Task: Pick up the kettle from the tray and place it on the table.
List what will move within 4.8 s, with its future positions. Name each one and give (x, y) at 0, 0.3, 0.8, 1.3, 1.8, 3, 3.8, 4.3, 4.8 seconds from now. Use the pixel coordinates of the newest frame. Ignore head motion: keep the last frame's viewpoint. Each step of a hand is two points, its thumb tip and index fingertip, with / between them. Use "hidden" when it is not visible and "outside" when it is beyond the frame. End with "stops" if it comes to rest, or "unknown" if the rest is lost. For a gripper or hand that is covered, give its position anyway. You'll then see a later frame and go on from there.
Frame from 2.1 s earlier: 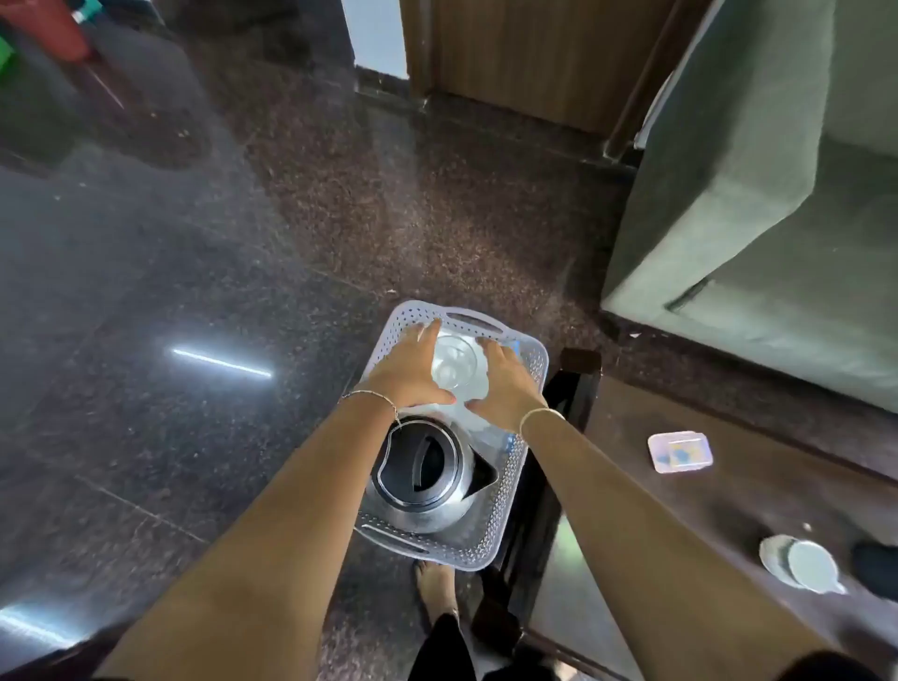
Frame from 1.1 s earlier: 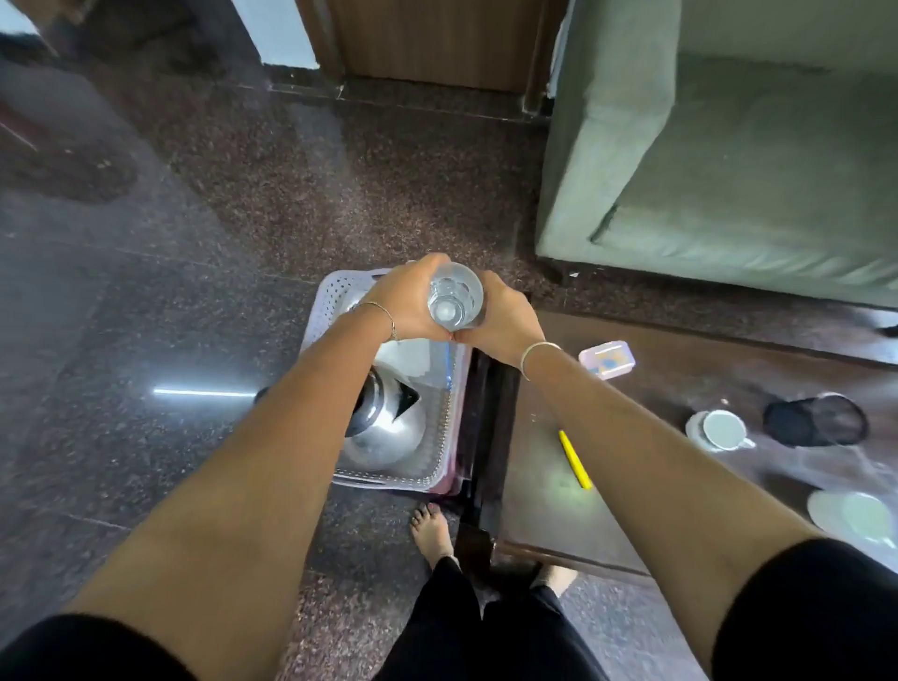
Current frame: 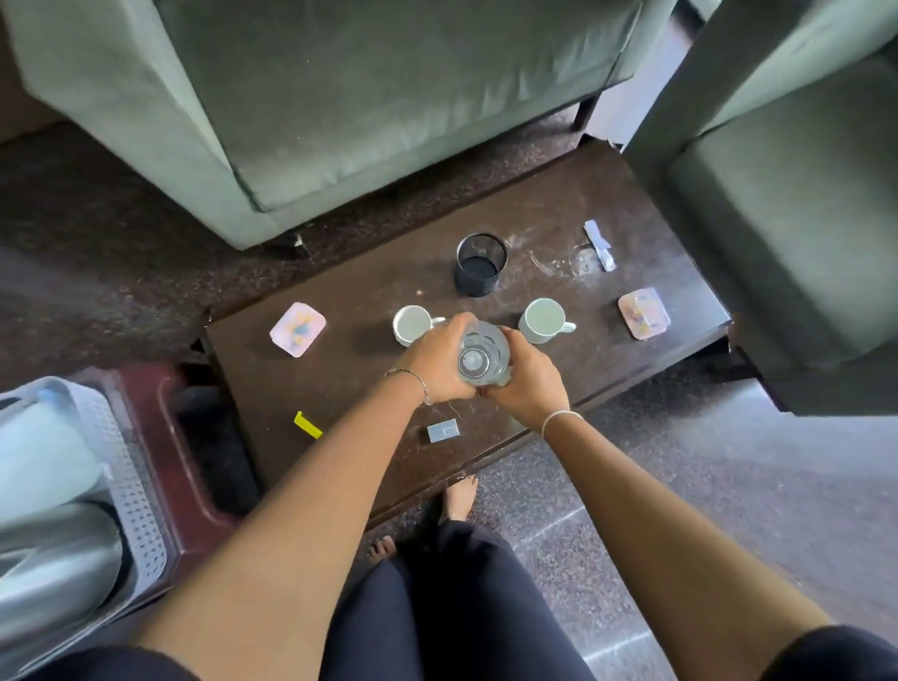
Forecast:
steel electric kettle: (49, 579) (49, 579) (49, 579) (49, 579) (49, 579) (30, 571) (25, 568) outside (206, 552)
left hand: (477, 393)/(478, 330) (486, 395)/(487, 340) (480, 389)/(483, 334) (452, 379)/(452, 317) (277, 470)/(269, 421) outside outside outside outside
right hand: (471, 389)/(489, 331) (482, 387)/(499, 341) (482, 381)/(498, 342) (466, 391)/(493, 324) (308, 480)/(328, 410) outside outside outside outside/(34, 598)

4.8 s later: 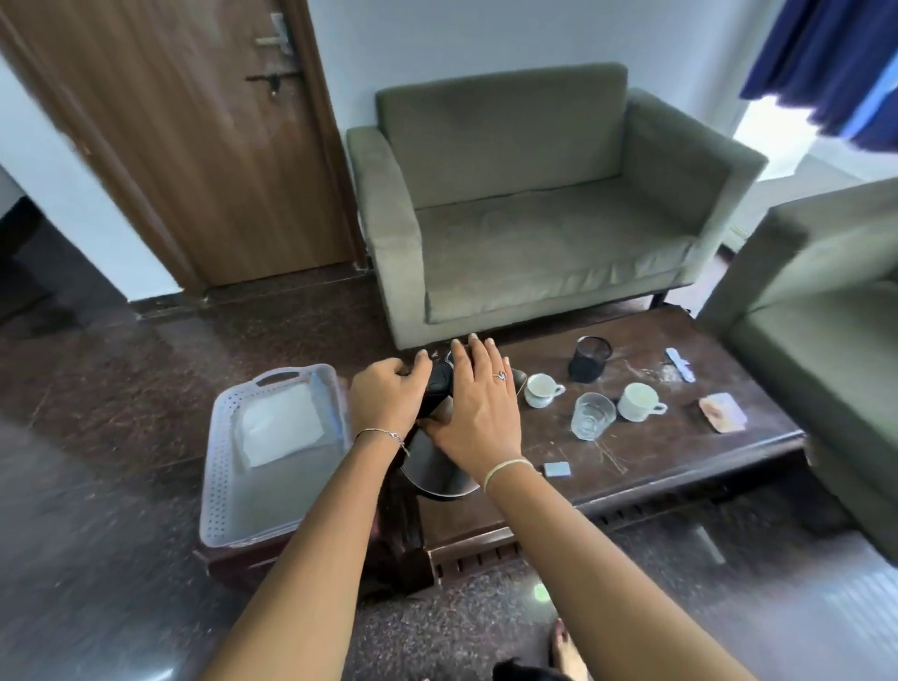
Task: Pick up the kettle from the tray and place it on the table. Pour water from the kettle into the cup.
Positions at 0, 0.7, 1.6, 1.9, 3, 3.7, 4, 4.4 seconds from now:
steel electric kettle: (442, 428) (547, 434) (528, 434) (527, 435) (523, 428) (521, 427) (521, 427) (515, 433)
left hand: (421, 350)/(406, 395) (561, 354)/(549, 385) (560, 356)/(544, 377) (562, 359)/(542, 379) (564, 352)/(546, 371) (568, 349)/(550, 366) (568, 350)/(549, 368) (562, 359)/(543, 376)
right hand: (421, 414)/(459, 339) (562, 404)/(596, 343) (553, 391)/(582, 356) (554, 391)/(583, 360) (554, 384)/(585, 355) (559, 383)/(589, 354) (559, 383)/(588, 357) (553, 389)/(584, 364)

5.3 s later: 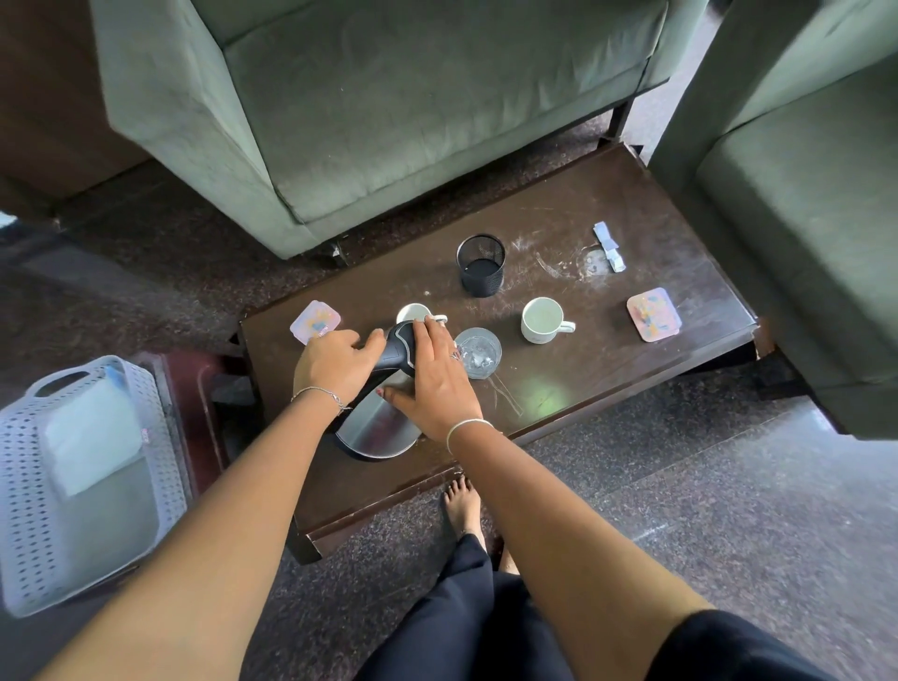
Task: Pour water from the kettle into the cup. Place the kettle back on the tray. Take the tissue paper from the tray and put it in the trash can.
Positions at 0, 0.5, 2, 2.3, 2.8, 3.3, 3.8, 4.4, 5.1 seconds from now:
steel electric kettle: (389, 402) (383, 419) outside (21, 520) (51, 519) (49, 521) stops
left hand: (375, 329)/(351, 368) (348, 347)/(336, 387) outside outside outside outside outside (9, 418)/(23, 416) (144, 396)/(107, 401)
right hand: (381, 386)/(423, 318) (364, 408)/(402, 327) (29, 452)/(3, 463) (32, 449)/(41, 445) (70, 465)/(64, 460) (61, 471)/(53, 471) (58, 469)/(58, 466) (86, 397)/(88, 398) (138, 383)/(154, 377)

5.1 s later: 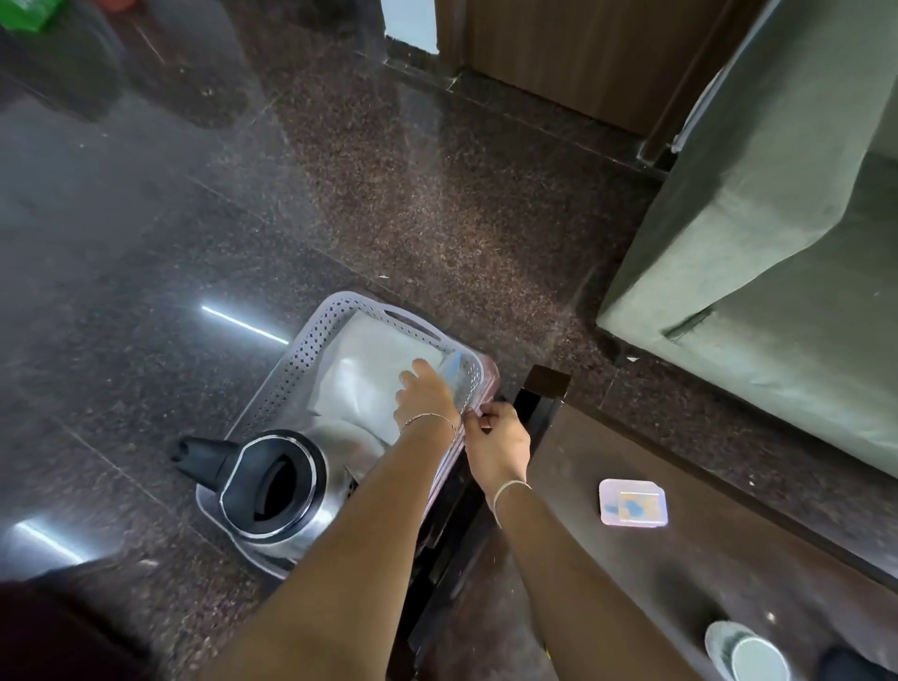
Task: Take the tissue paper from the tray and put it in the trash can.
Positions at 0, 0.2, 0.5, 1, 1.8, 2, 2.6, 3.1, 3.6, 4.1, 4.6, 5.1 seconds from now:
clear zip bag with blue seal: (386, 376) (385, 374) (380, 371) (384, 370) (332, 541) outside hidden hidden hidden hidden (420, 607) (423, 571)
stack of white tissues: (376, 374) (375, 373) (371, 368) (380, 365) (335, 537) outside hidden hidden hidden hidden hidden outside
left hand: (453, 412)/(421, 375) (434, 409)/(419, 386) (410, 394)/(404, 386) (378, 354)/(373, 357) (319, 398)/(330, 426) (139, 662)/outside unknown
right hand: (469, 408)/(479, 408) (465, 412)/(471, 411) (454, 433)/(460, 421) (451, 443)/(463, 421) (458, 527)/(435, 475) outside/(493, 562) unknown

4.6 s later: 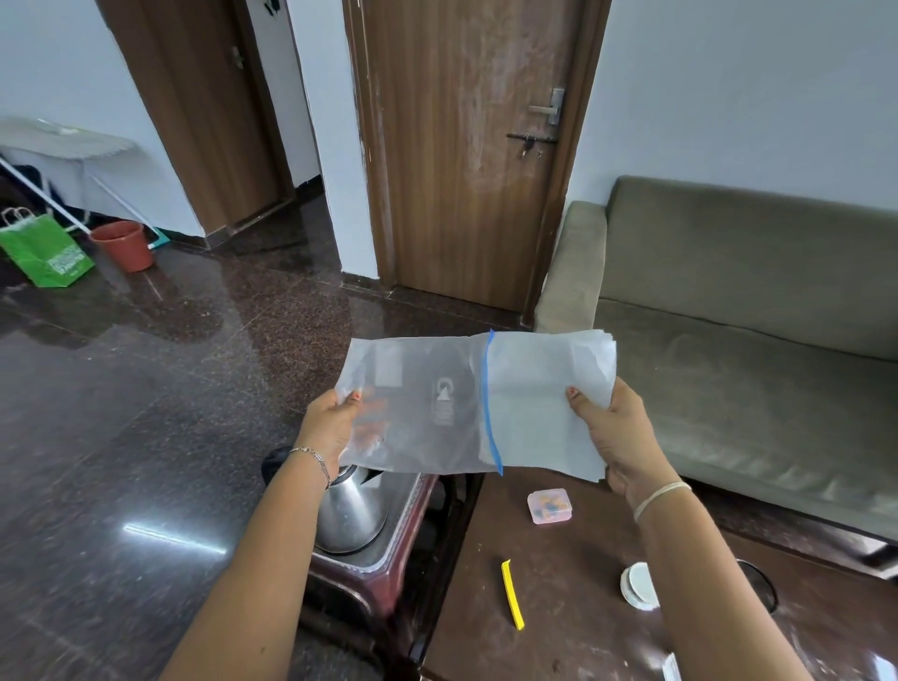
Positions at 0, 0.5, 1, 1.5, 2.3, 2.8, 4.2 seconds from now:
clear zip bag with blue seal: (421, 403) (420, 420) (369, 391) (373, 424) (367, 440) (370, 420) (510, 462)
stack of white tissues: (550, 402) (519, 360) (420, 361) (420, 391) (408, 404) (433, 378) (864, 571)
left hand: (361, 393)/(371, 395) (366, 398)/(377, 400) (347, 376)/(356, 376) (350, 415)/(348, 420) (338, 432)/(340, 425) (347, 402)/(356, 393) (832, 543)/(831, 542)
right hand: (568, 383)/(568, 374) (534, 365)/(537, 360) (425, 365)/(430, 368) (422, 394)/(427, 396) (410, 408)/(416, 408) (434, 385)/(442, 385) outside

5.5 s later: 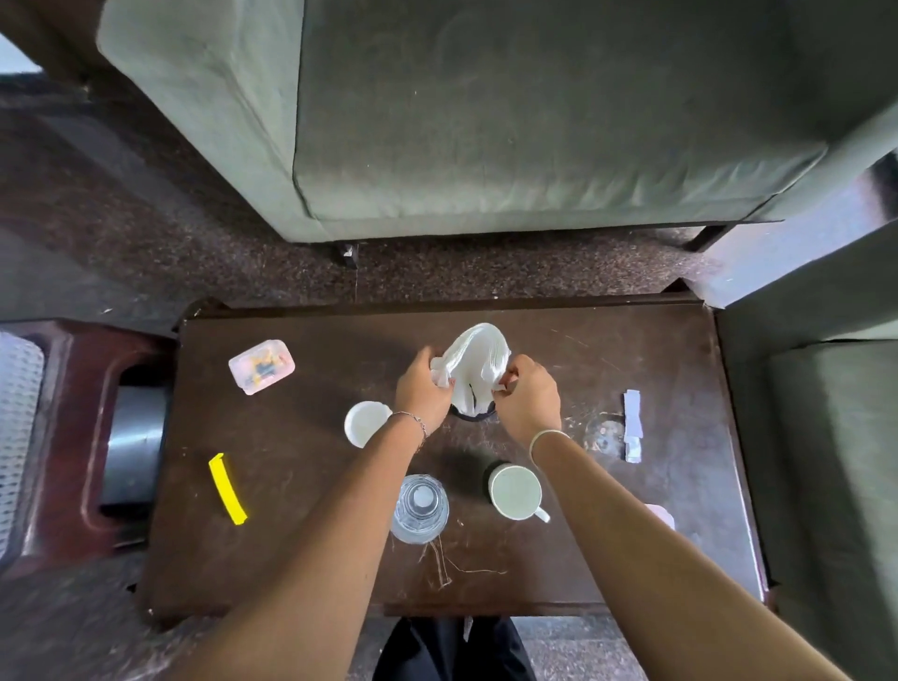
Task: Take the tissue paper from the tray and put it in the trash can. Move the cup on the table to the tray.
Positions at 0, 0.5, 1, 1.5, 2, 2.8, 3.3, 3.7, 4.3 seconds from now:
stack of white tissues: (473, 365) (474, 378) (478, 379) (510, 369) (716, 327) (726, 322) stops
black mesh holder: (473, 406) (473, 406) (475, 407) (497, 395) (669, 360) (681, 353) stops
left hand: (450, 378)/(429, 349) (447, 365)/(448, 366) (435, 348)/(447, 389) (456, 356)/(481, 369) (668, 345)/(681, 322) (668, 347)/(676, 328) (598, 393)/(600, 382) (386, 497)/(400, 461) (421, 537)/(412, 464)
right hand: (501, 393)/(506, 385) (498, 388)/(509, 382) (484, 398)/(518, 377) (523, 393)/(527, 382) (710, 361)/(708, 358) (698, 356)/(730, 354) (612, 413)/(648, 397) (475, 514)/(489, 474) (422, 527)/(436, 490)

